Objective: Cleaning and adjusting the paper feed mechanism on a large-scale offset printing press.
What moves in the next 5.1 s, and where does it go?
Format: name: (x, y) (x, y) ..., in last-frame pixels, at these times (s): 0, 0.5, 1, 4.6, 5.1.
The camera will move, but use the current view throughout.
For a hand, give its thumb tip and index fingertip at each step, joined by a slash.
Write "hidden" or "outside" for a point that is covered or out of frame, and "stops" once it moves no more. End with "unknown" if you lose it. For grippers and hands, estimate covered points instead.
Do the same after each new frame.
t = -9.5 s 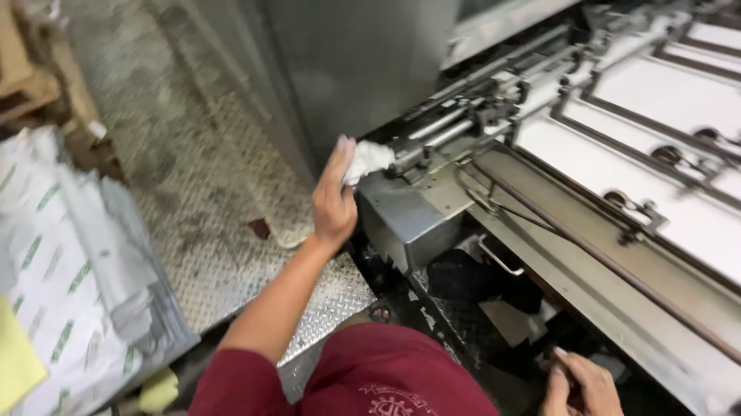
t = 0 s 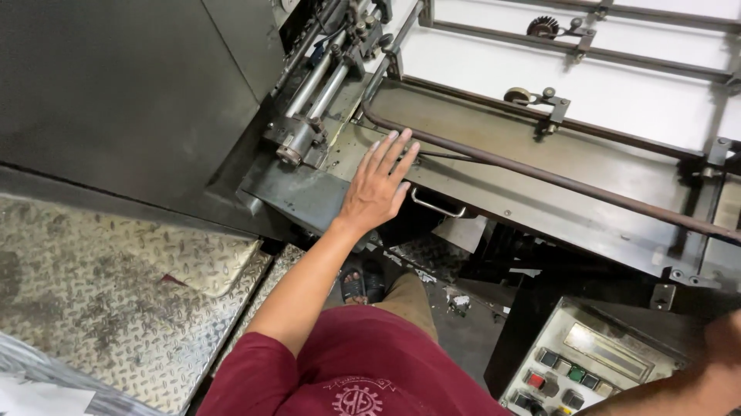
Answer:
left hand: (408, 187)/(416, 145) (409, 185)/(394, 172) (404, 186)/(390, 175) (402, 196)/(384, 184) (410, 197)/(394, 185)

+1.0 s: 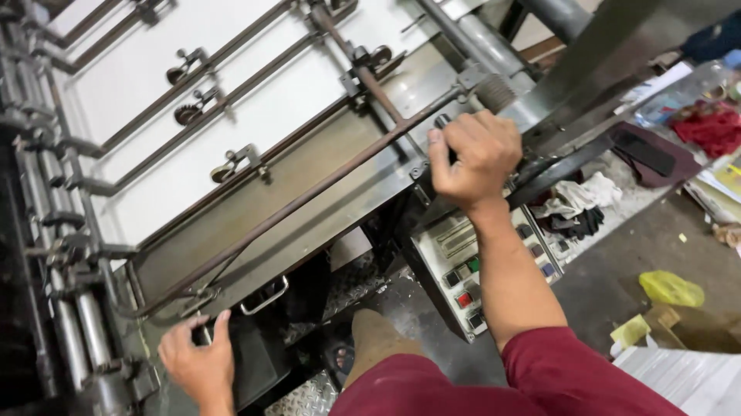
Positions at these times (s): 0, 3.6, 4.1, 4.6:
left hand: (227, 315)/(205, 324) (227, 329)/(204, 340) (233, 321)/(210, 332) (246, 317)/(225, 324)

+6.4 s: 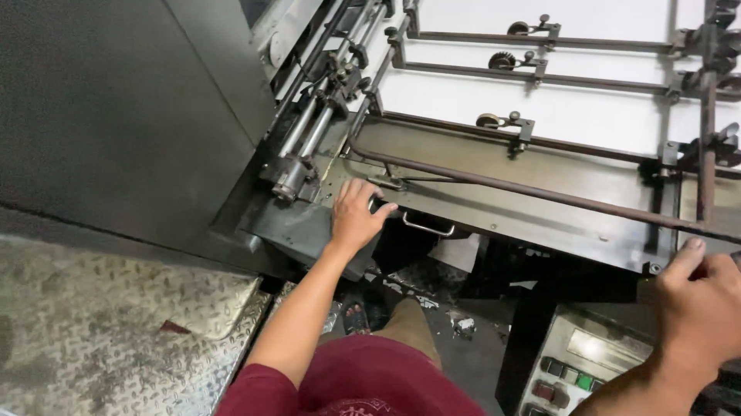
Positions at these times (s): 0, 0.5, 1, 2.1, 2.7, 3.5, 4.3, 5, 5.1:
right hand: (691, 271)/(689, 285) (687, 259)/(677, 267) unknown

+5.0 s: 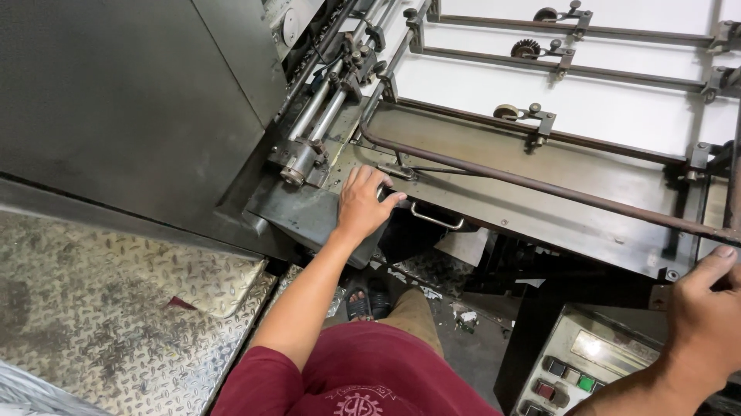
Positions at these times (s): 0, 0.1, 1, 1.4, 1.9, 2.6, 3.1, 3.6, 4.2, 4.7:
right hand: (720, 270)/(704, 278) (720, 271)/(705, 274) (720, 272)/(711, 273) (719, 273)/(712, 272) (720, 273)/(703, 277) (720, 273)/(708, 275) (720, 269)/(704, 275) (719, 270)/(703, 274) (715, 278)/(705, 294) (714, 279)/(707, 291)

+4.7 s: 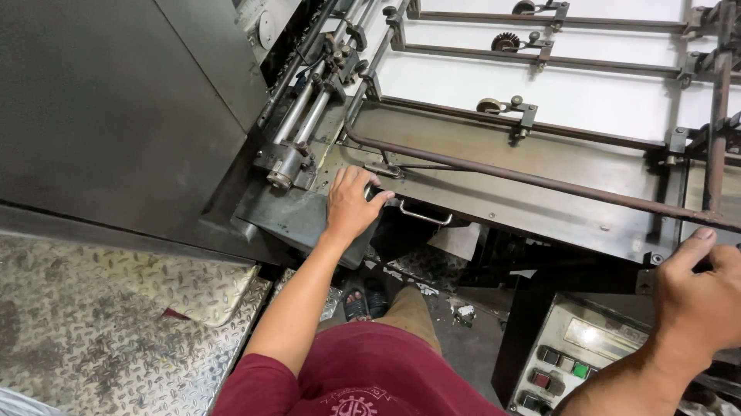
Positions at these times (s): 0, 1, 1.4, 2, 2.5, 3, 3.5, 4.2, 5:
right hand: (701, 259)/(694, 272) (699, 258)/(691, 273) (699, 258)/(691, 274) (699, 257)/(691, 275) (700, 257)/(690, 273) (708, 260)/(700, 278) (721, 249)/(712, 268) (740, 236)/(729, 267) (730, 233)/(722, 262)

